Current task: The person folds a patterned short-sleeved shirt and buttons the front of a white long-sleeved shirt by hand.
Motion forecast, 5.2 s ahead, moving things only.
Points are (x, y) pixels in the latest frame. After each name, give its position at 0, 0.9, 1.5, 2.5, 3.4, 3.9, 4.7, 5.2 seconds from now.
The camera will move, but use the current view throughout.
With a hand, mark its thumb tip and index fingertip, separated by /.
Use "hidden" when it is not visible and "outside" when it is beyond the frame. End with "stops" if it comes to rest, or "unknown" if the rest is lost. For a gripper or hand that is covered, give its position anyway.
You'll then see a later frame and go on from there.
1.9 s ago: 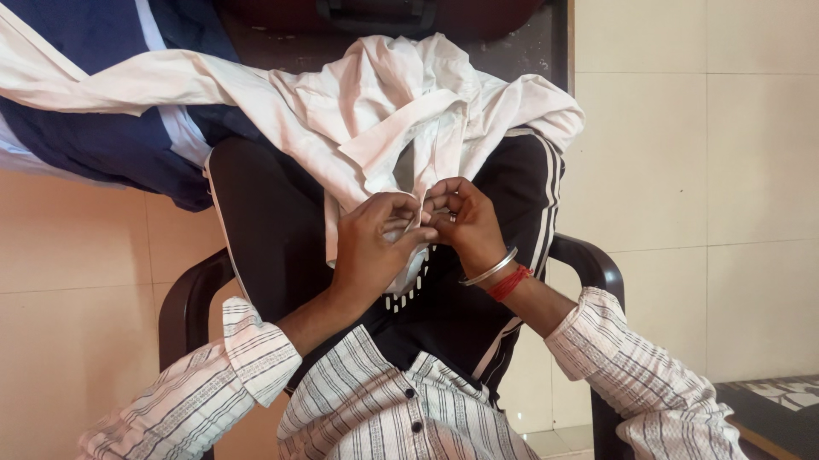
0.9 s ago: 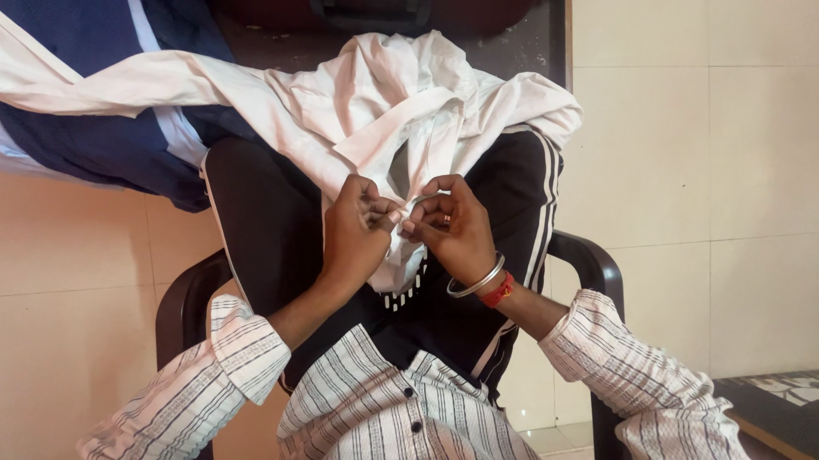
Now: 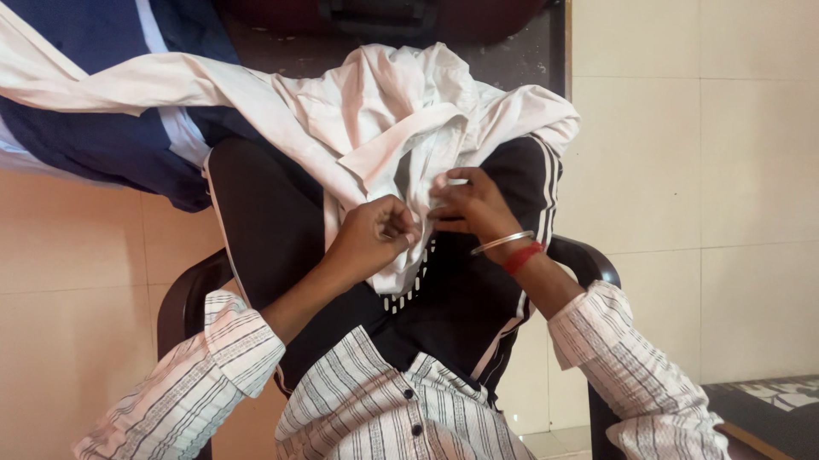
white long-sleeved shirt: (388, 134) (394, 135) (387, 134) (380, 130) (371, 134) stops
left hand: (414, 237)/(409, 227) (389, 190)/(374, 187) (385, 179)/(381, 177) (404, 190)/(403, 177) (400, 196)/(401, 182) stops
right hand: (442, 183)/(450, 180) (434, 182)/(429, 179) (442, 175)/(439, 174) (429, 187)/(430, 169) (410, 200)/(425, 168) (415, 200)/(428, 168) (415, 191)/(434, 170) (422, 193)/(437, 176)

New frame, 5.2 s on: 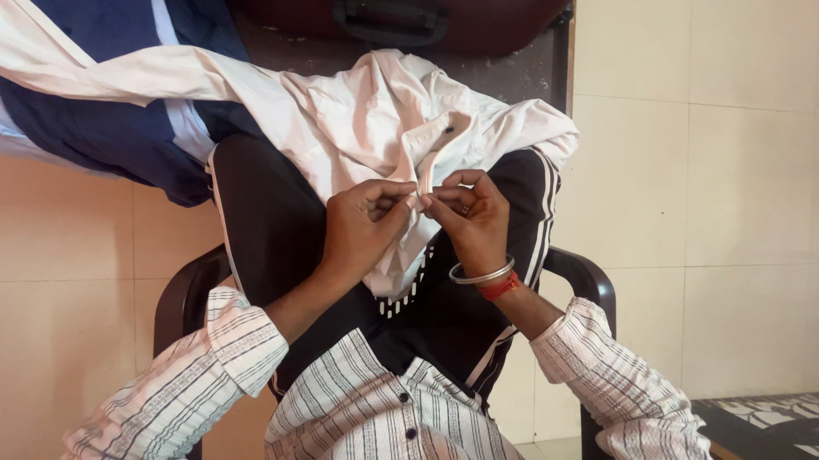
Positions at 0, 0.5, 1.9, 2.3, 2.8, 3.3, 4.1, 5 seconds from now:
white long-sleeved shirt: (384, 138) (385, 139) (391, 136) (391, 136) (391, 137) (391, 140) (392, 139) (470, 157)
left hand: (411, 201)/(413, 188) (414, 203)/(412, 194) (409, 214)/(414, 206) (410, 212)/(413, 207) (408, 216)/(410, 215) (411, 225)/(413, 212) (424, 228)/(418, 190) (301, 141)/(308, 97)
right hand: (430, 199)/(446, 183) (428, 203)/(445, 188) (420, 217)/(438, 195) (422, 216)/(437, 195) (411, 222)/(430, 198) (419, 217)/(435, 200) (434, 213)/(459, 191) (697, 182)/(709, 178)

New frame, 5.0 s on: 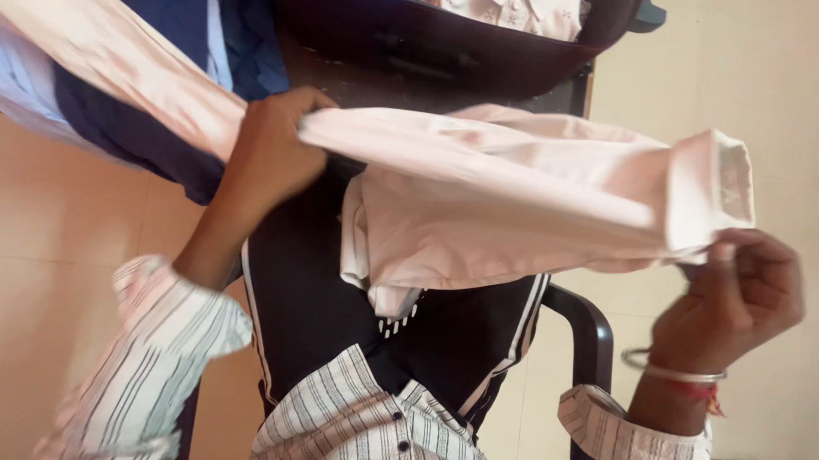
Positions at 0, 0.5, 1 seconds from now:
white long-sleeved shirt: (493, 192) (501, 237) (550, 257)
left hand: (331, 156)/(343, 116) (549, 444)/(595, 377) (421, 271)/(416, 223)
right hand: (707, 242)/(719, 240) (575, 293)/(575, 267) (727, 279)/(723, 284)

